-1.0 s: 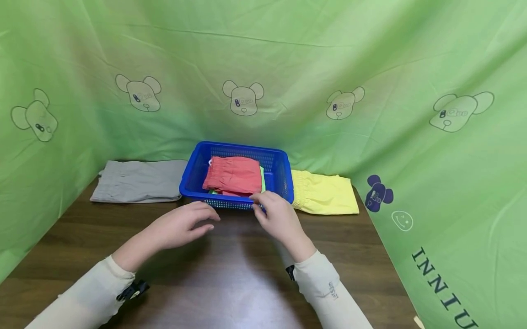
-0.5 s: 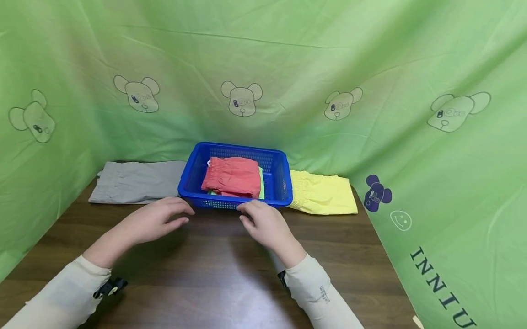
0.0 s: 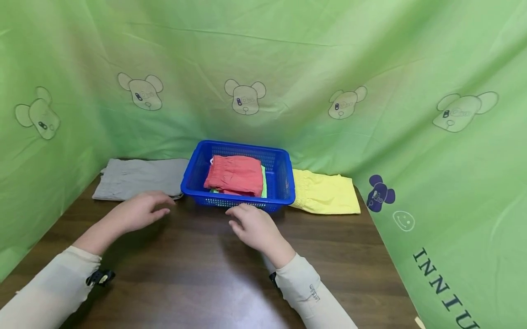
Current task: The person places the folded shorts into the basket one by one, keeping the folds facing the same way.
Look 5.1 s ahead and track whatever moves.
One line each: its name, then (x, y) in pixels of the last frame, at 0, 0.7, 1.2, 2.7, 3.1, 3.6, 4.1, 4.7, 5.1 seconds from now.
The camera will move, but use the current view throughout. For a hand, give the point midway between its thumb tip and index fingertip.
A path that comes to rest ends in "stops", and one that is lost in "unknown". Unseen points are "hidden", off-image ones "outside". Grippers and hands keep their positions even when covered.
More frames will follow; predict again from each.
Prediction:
folded gray shorts: (141, 179) (141, 179) (144, 180) (144, 192) (147, 195) (148, 197) (148, 200) (150, 202) (150, 205)
left hand: (174, 209) (153, 174) (144, 176) (141, 196) (142, 201) (143, 203) (142, 204) stops
right hand: (232, 219) (221, 223) (210, 223) (195, 222) (185, 222) (172, 216) (170, 217) (168, 224) (169, 228)

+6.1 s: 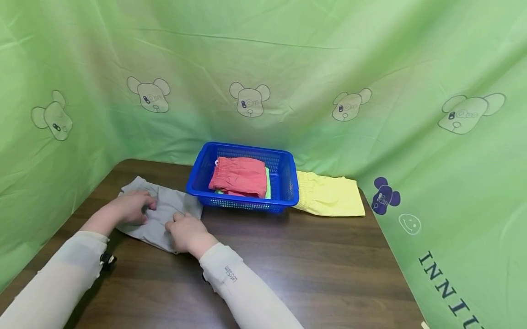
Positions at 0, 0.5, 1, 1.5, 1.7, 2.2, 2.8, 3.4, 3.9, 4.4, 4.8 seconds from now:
folded gray shorts: (159, 215) (161, 219) (164, 222) (166, 226) (166, 226) (168, 227) (173, 231) (178, 232) (184, 234) (188, 234) (200, 236)
left hand: (152, 218) (154, 224) (156, 228) (157, 230) (159, 231) (161, 233) (168, 235) (175, 236) (181, 238) (185, 239) (196, 241)
right hand: (175, 241) (177, 245) (179, 248) (181, 251) (182, 253) (186, 256) (194, 259) (203, 261) (212, 262) (217, 264) (225, 254)

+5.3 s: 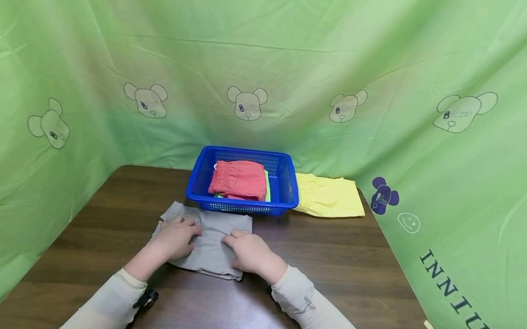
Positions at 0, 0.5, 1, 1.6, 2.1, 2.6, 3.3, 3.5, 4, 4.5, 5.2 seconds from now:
folded gray shorts: (207, 241) (214, 241) (219, 242) (226, 242) (234, 242) stops
left hand: (200, 244) (207, 243) (213, 244) (220, 246) (229, 246) (230, 245) (223, 232) (219, 230) (211, 228) (205, 225) (204, 226)
right hand: (231, 255) (242, 253) (249, 253) (257, 253) (266, 253) (269, 252) (266, 246) (268, 242) (278, 235) (286, 235) (286, 239)

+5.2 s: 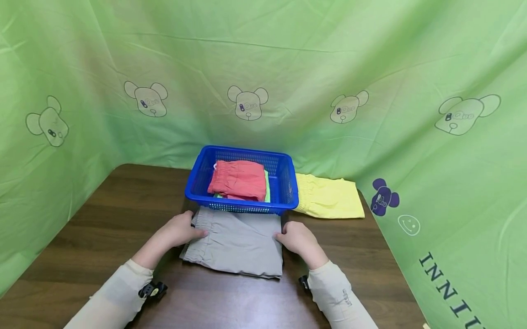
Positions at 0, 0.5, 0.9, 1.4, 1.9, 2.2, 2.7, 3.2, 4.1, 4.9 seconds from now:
left hand: (203, 226) (202, 230) (205, 232) (210, 226) (214, 229) (216, 228) (213, 225) (213, 223) (212, 223) (206, 218)
right hand: (286, 240) (283, 242) (282, 241) (279, 237) (276, 234) (276, 234) stops

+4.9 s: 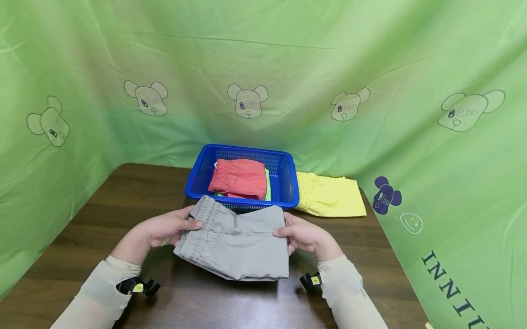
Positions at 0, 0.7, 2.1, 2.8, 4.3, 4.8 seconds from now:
folded gray shorts: (236, 240) (236, 235) (235, 227) (239, 210) (242, 182) (243, 174)
left hand: (206, 216) (204, 210) (200, 204) (205, 191) (212, 166) (213, 160)
right hand: (277, 229) (281, 221) (283, 212) (286, 197) (285, 174) (284, 166)

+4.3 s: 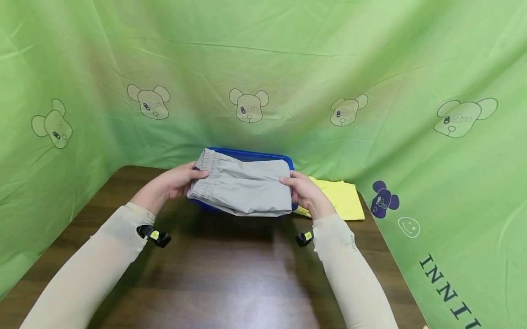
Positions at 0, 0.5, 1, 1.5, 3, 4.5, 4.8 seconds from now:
folded gray shorts: (242, 185) (243, 176) (244, 172) (244, 173) (244, 177) stops
left hand: (213, 169) (214, 162) (219, 158) (219, 157) (219, 160) (215, 167) (214, 167)

